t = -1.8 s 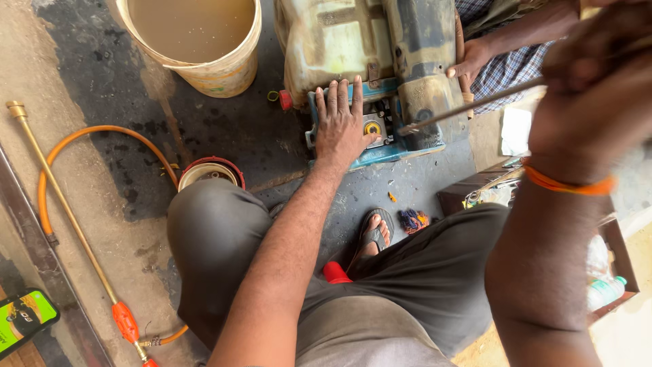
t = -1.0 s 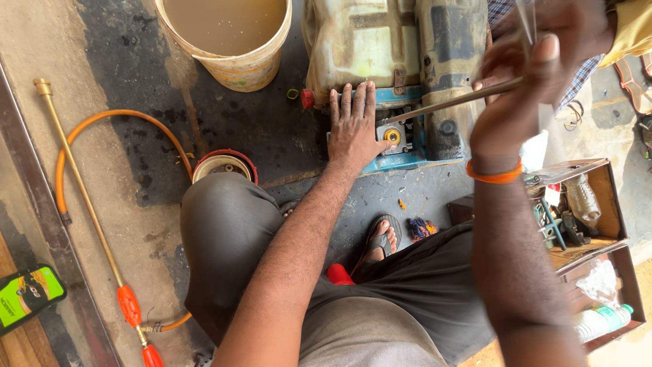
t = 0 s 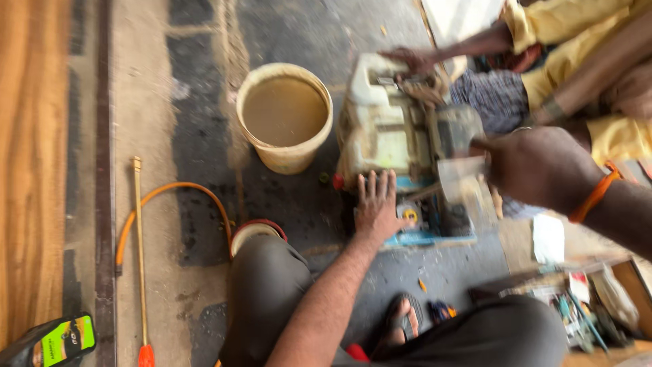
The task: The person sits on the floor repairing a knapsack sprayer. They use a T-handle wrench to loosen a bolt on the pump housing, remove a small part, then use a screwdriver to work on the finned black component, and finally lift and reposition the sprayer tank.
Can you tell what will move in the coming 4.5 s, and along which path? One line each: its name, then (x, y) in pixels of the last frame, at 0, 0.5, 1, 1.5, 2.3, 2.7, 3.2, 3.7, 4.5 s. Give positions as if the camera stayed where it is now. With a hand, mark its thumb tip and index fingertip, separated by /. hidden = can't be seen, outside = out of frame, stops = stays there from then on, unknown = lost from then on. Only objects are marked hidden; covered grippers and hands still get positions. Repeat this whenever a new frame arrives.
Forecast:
steel T-handle socket wrench: (458, 181) (480, 175) (469, 180) (453, 184) (481, 169) (486, 174) (464, 183) (474, 179) (485, 217)
right hand: (476, 169)/(488, 155) (516, 157)/(510, 98) (471, 139)/(432, 146) (464, 181)/(453, 148) (493, 144)/(482, 128) (482, 195)/(484, 141) (463, 153)/(484, 162) (516, 141)/(505, 151) (577, 187)/(516, 208)

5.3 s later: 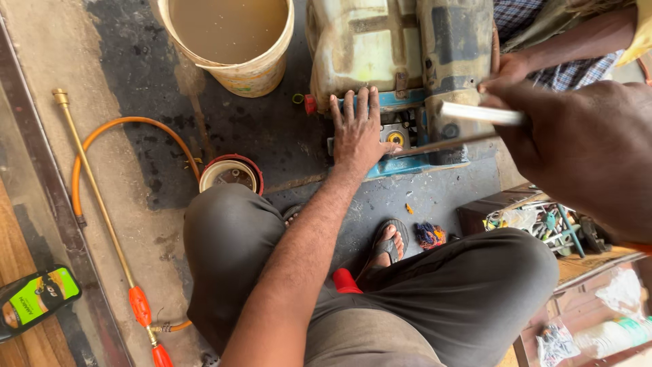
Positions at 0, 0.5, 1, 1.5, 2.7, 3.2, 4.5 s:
steel T-handle socket wrench: (484, 137) (499, 142) (479, 127) (480, 148) (487, 135) (474, 151) (484, 144)
right hand: (487, 133)/(480, 101) (530, 117)/(537, 51) (486, 110)/(457, 83) (476, 122)/(454, 106) (520, 107)/(500, 87) (477, 102)/(517, 124) (631, 127)/(530, 147)

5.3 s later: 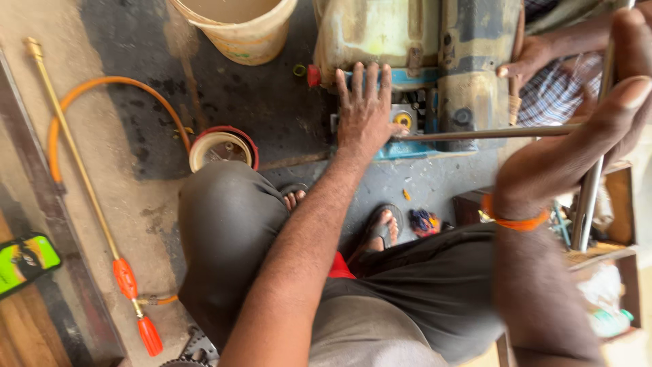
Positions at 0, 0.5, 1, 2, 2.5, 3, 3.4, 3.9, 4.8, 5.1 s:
steel T-handle socket wrench: (525, 131) (507, 143) (563, 122) (520, 79) (546, 67) (548, 69) (519, 64) (523, 56) (542, 58) (532, 92)
right hand: (566, 102)/(541, 90) (537, 109)/(543, 114) outside/(621, 94) (624, 17)/(594, 18) outside outside outside outside outside (537, 27)/(502, 54)

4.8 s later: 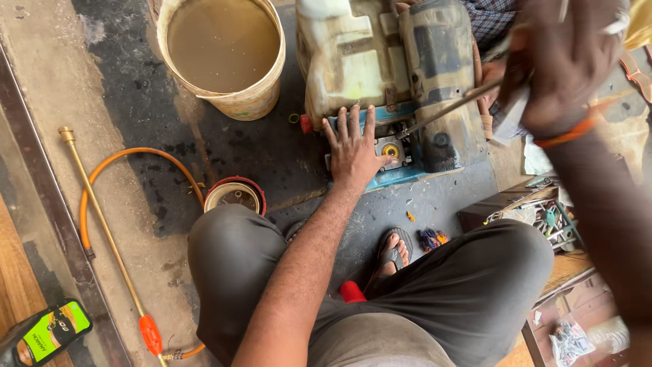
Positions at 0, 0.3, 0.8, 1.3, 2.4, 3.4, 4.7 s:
steel T-handle socket wrench: (484, 89) (485, 114) (496, 104) (511, 67) (502, 92) (501, 96) (514, 140)
right hand: (549, 31)/outside (473, 66)/(456, 87) (635, 34)/(559, 25) (629, 2)/outside (646, 49)/(559, 51) (507, 88)/(489, 80) outside/(562, 104)

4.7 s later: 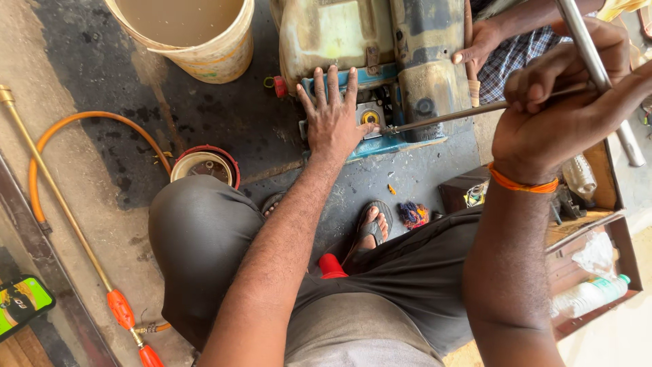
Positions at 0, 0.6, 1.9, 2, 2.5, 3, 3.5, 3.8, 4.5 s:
steel T-handle socket wrench: (501, 105) (493, 85) (508, 92) (503, 105) (503, 95) (478, 109) (484, 101) (456, 103) (497, 104)
right hand: outside/(556, 64) (591, 35)/(529, 31) (638, 71)/(545, 56) (639, 83)/(549, 70) (634, 56)/(575, 69) (612, 77)/(520, 88) (590, 49)/(518, 61) (481, 72)/(494, 71) (611, 56)/(551, 79)

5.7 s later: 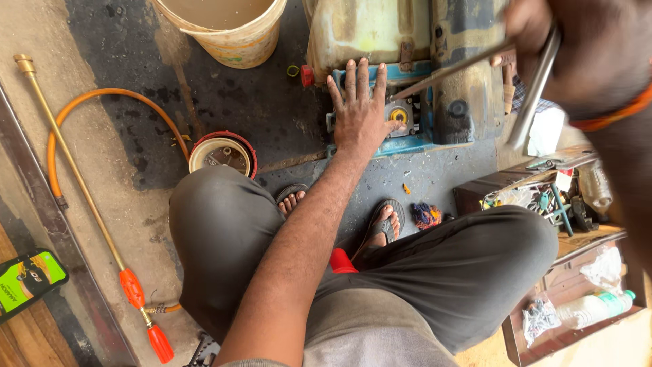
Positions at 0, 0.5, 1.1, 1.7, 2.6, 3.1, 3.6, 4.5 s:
steel T-handle socket wrench: (484, 55) (486, 69) (565, 65) (544, 63) (465, 220) (451, 248) (399, 240) (434, 208)
blue, red and orange rag: (426, 215) (426, 215) (426, 215) (426, 215) (426, 215) (426, 215) (426, 215) (549, 155)
left hand: (404, 132)/(382, 63) (400, 132)/(379, 66) (402, 130)/(381, 66) (403, 132)/(381, 66) (400, 114)/(377, 59) (352, 93)/(325, 55) (273, 93)/(254, 75) (393, 101)/(347, 61)
right hand: (603, 4)/(545, 29) (633, 10)/(562, 32) outside/(622, 48) outside/(607, 33) unknown

